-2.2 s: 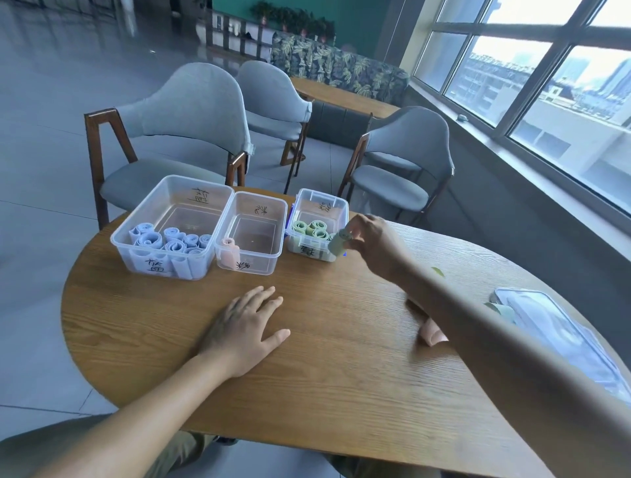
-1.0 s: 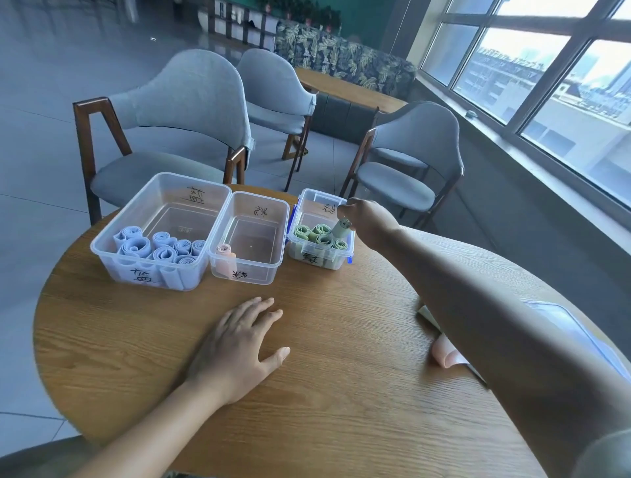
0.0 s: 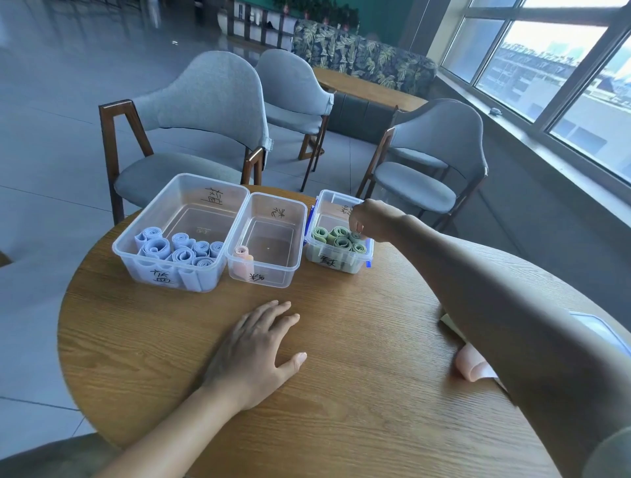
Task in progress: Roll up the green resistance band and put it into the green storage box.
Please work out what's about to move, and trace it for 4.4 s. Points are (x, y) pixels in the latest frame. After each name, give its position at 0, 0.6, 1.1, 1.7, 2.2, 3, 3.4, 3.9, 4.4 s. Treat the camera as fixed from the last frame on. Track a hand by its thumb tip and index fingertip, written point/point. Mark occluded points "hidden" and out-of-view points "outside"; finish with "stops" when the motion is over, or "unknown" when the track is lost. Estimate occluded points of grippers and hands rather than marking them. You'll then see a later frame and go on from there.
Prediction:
green resistance band: (483, 319) (483, 319) (483, 319) (483, 319) (492, 309) (461, 365) (438, 433) (430, 460) outside
left hand: (306, 353)/(299, 314) (304, 352)/(299, 314) (304, 351)/(298, 313) (302, 355)/(296, 319) (301, 355)/(296, 319) (301, 357)/(296, 318) (316, 381)/(324, 351) (317, 398)/(321, 393) (289, 421)/(293, 413)
right hand: (372, 226)/(357, 231) (369, 237)/(358, 231) (382, 236)/(373, 231) (470, 302)/(463, 297) (457, 313)/(451, 313) (410, 331)/(406, 310) (358, 385)/(358, 360) (366, 425)/(365, 403) (453, 368)/(446, 356)

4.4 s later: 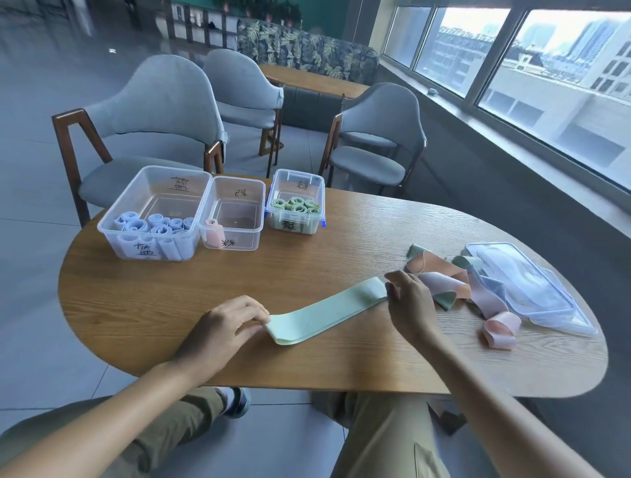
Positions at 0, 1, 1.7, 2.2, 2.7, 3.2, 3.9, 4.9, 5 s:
green resistance band: (327, 312) (314, 299) (308, 307) (308, 308) (307, 306) (308, 307) (309, 304) stops
left hand: (266, 331)/(268, 327) (275, 356)/(276, 355) (306, 374)/(304, 367) (304, 375)/(301, 370) (302, 376)/(300, 375) (308, 374)/(301, 370) (305, 368)/(303, 360) (310, 352)/(304, 353) (308, 352)/(302, 352)
right hand: (391, 285)/(387, 278) (361, 242)/(353, 239) (321, 234)/(312, 231) (320, 269)/(317, 265) (323, 366)/(322, 368) (322, 370)/(323, 374) (325, 360)/(320, 358) (323, 349)/(320, 356) (323, 344)/(320, 349)

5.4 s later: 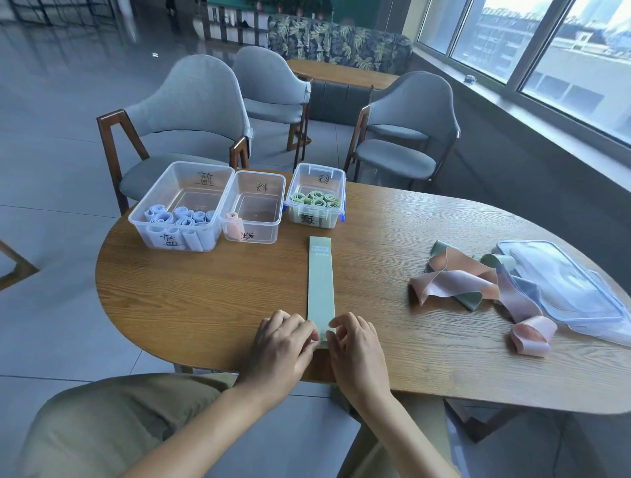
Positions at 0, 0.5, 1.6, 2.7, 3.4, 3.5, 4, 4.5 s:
green resistance band: (321, 291) (320, 288) (317, 282) (319, 271) (320, 270) (320, 275) (323, 314) (322, 319)
left hand: (315, 346)/(313, 344) (308, 348)/(310, 329) (299, 335)/(294, 296) (300, 336)/(296, 296) (301, 337)/(297, 297) stops
right hand: (332, 329)/(331, 325) (331, 344)/(333, 341) (323, 323)/(321, 309) (327, 298)/(323, 284) (327, 293)/(325, 283) (328, 298)/(324, 288) (332, 338)/(326, 324) (332, 343)/(326, 337)

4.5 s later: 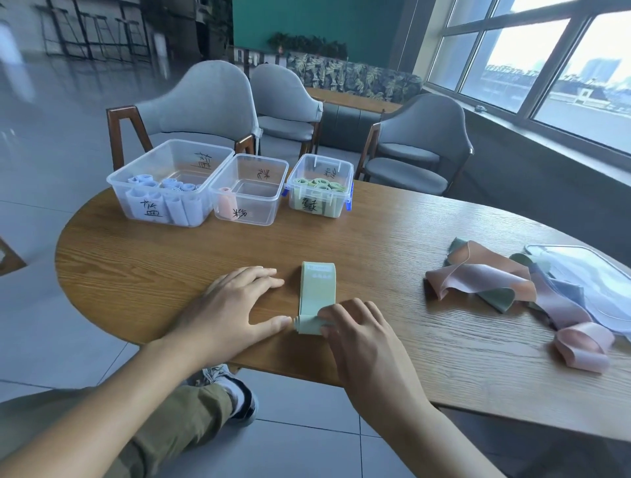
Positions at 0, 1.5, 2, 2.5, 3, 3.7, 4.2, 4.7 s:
green resistance band: (317, 299) (319, 293) (318, 295) (319, 292) (319, 285) (320, 274) (319, 267) (321, 267)
left hand: (292, 318)/(285, 281) (298, 321)/(293, 286) (301, 324)/(298, 291) (307, 319)/(318, 299) (309, 319)/(323, 288) (311, 298)/(321, 273) (316, 279)/(322, 248) (321, 269)/(321, 248)
right hand: (328, 329)/(321, 322) (324, 334)/(332, 295) (331, 340)/(334, 300) (339, 320)/(332, 300) (349, 318)/(345, 306) (345, 316)/(345, 300) (346, 313)/(345, 300) (348, 310)/(346, 297)

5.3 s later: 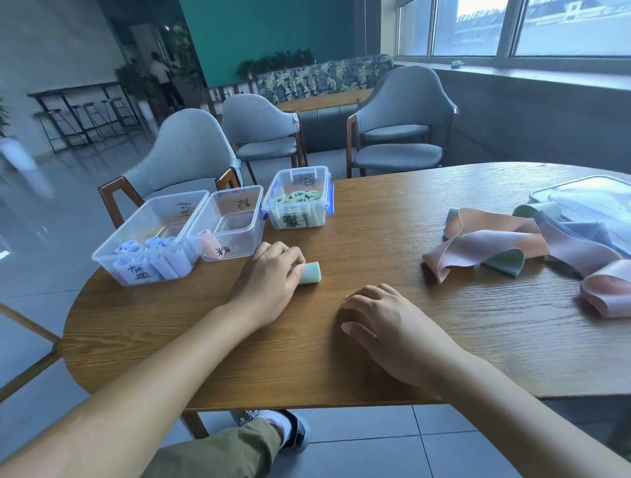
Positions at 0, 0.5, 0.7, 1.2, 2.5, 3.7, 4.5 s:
green resistance band: (309, 273) (303, 265) (305, 264) (329, 281) (301, 198) (279, 189) (278, 195)
left hand: (302, 264)/(301, 266) (308, 269)/(303, 254) (308, 268)/(301, 257) (333, 287)/(331, 276) (268, 291)/(269, 266) (270, 286)/(262, 257) (259, 288)/(263, 256)
right hand: (342, 319)/(338, 308) (342, 311)/(340, 303) (345, 299)/(341, 287) (344, 290)/(341, 261) (317, 195)/(321, 194) (293, 177)/(280, 173) (286, 186)/(277, 188)

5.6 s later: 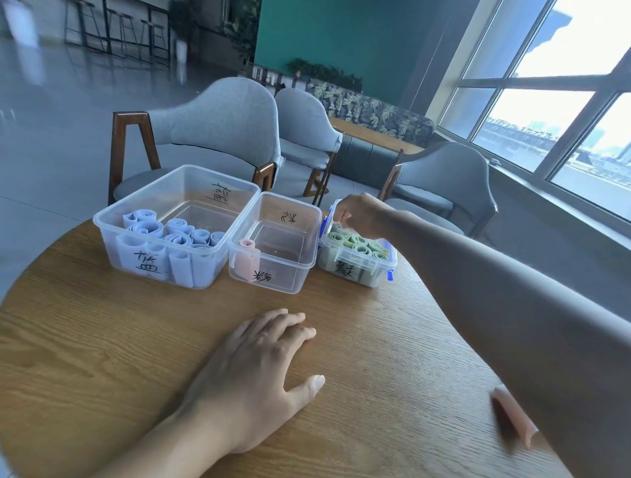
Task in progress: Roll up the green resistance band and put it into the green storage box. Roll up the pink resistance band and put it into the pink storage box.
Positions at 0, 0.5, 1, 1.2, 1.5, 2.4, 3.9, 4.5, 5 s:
pink resistance band: (517, 418) (517, 418) (517, 418) (517, 418) (526, 412) (593, 474) (417, 421) (435, 412) (374, 395)
left hand: (329, 373)/(321, 315) (327, 378)/(322, 320) (327, 386)/(323, 329) (329, 390)/(323, 329) (329, 382)/(320, 332) (322, 377)/(315, 333) outside outside outside
right hand: (358, 214)/(338, 218) (366, 220)/(360, 219) (463, 310)/(456, 302) (500, 366)/(496, 359) (525, 452)/(517, 419) (457, 400)/(454, 392) (489, 342)/(503, 376) (491, 333)/(486, 311) (401, 299)/(396, 278)

